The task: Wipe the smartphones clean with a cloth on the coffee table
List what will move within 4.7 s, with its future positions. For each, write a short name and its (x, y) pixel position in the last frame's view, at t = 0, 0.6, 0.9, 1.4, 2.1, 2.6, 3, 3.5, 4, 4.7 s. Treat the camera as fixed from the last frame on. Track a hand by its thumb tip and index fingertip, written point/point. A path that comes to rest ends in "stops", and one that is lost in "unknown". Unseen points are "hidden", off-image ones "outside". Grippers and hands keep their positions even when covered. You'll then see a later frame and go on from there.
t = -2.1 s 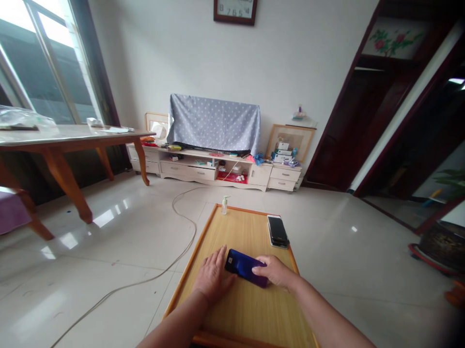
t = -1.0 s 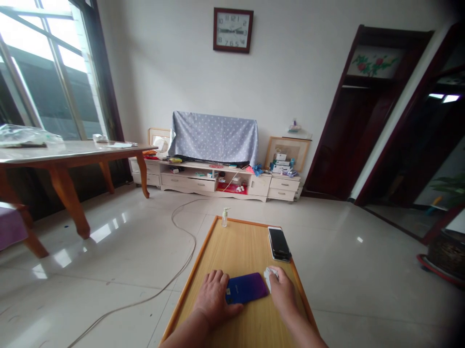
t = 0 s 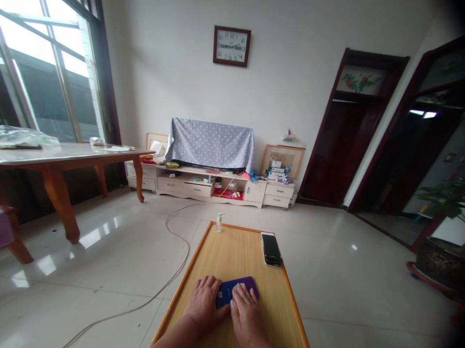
small white wiping cloth: (240, 289) (233, 297) (232, 296) (238, 291) hidden hidden (231, 287) (230, 285) (229, 282) hidden
left hand: (229, 306)/(224, 289) (219, 314)/(217, 288) (221, 315)/(220, 289) (221, 312)/(221, 285) (222, 305)/(221, 282) stops
right hand: (233, 304)/(231, 290) (229, 306)/(229, 291) (226, 305)/(228, 288) (233, 297)/(235, 282) (230, 295)/(234, 280) (219, 311)/(219, 294) (223, 298)/(226, 286) (219, 294)/(220, 285) (228, 283)/(227, 278) (213, 297)/(211, 289)

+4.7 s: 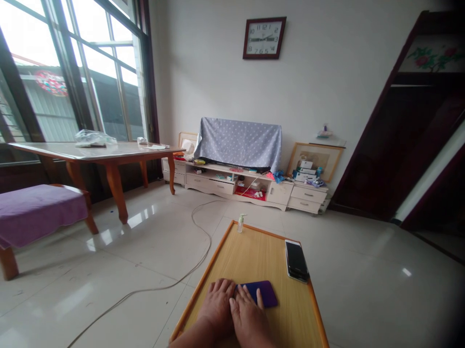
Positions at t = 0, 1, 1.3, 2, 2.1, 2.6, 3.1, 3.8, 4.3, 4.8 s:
small white wiping cloth: hidden (247, 297) (253, 300) (256, 302) (256, 295) (260, 296) (261, 296) (256, 291) hidden hidden
right hand: (233, 301)/(232, 291) (243, 304)/(243, 293) (247, 309)/(249, 295) (252, 307)/(254, 294) (253, 300)/(255, 288) (258, 299)/(258, 288) (259, 300)/(260, 289) (248, 299)/(253, 287) (247, 293)/(250, 284) (245, 289)/(244, 282)

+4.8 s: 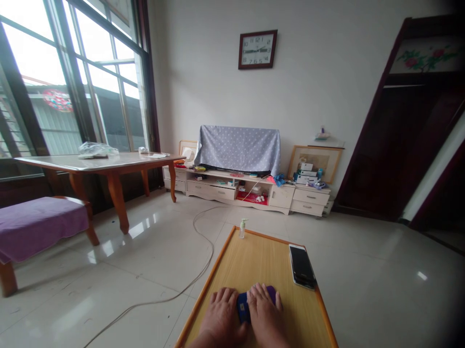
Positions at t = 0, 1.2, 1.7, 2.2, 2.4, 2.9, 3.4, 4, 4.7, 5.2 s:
small white wiping cloth: hidden (247, 300) (266, 300) (247, 313) (257, 312) (262, 310) (255, 313) (250, 305) (242, 309) hidden
right hand: (248, 297)/(247, 290) (243, 310)/(245, 298) (269, 305)/(266, 296) (239, 322)/(243, 311) (260, 314)/(259, 305) (259, 317)/(261, 305) (252, 320)/(252, 309) (245, 316)/(245, 306) (236, 322)/(237, 311) (235, 317)/(234, 306)

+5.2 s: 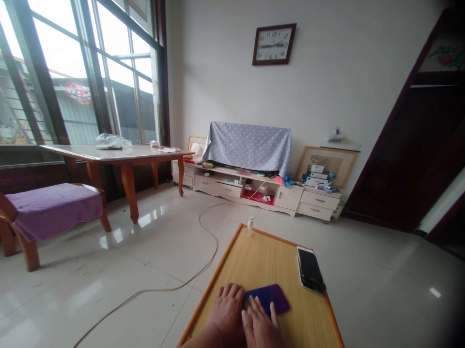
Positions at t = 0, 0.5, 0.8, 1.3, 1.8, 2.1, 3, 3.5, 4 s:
right hand: (243, 313)/(242, 302) (245, 312)/(242, 298) (249, 303)/(245, 293) (253, 297)/(249, 289) (256, 294)/(253, 287) (259, 296)/(259, 286) (266, 302)/(267, 292) (267, 303)/(266, 293) (262, 304)/(260, 295)

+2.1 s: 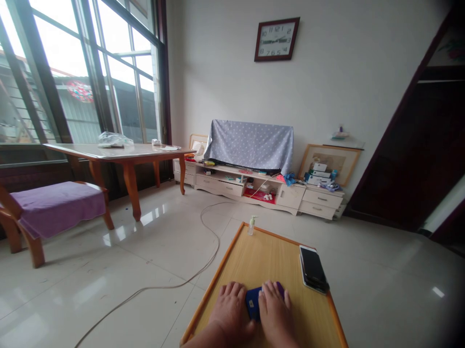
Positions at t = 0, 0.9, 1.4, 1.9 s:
right hand: (262, 295)/(262, 285) (269, 301)/(270, 291) (270, 302)/(269, 292) (265, 303)/(263, 294)

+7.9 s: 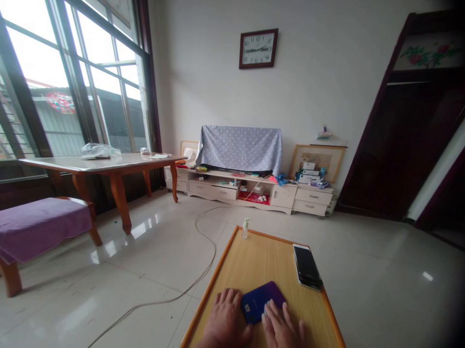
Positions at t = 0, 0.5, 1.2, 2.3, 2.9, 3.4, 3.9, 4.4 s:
right hand: (268, 316)/(265, 304) (261, 319)/(258, 308) (267, 312)/(266, 300) (267, 305)/(268, 294) (263, 303)/(265, 292) (260, 298)/(264, 288) (258, 296)/(262, 287) (259, 294)/(261, 286)

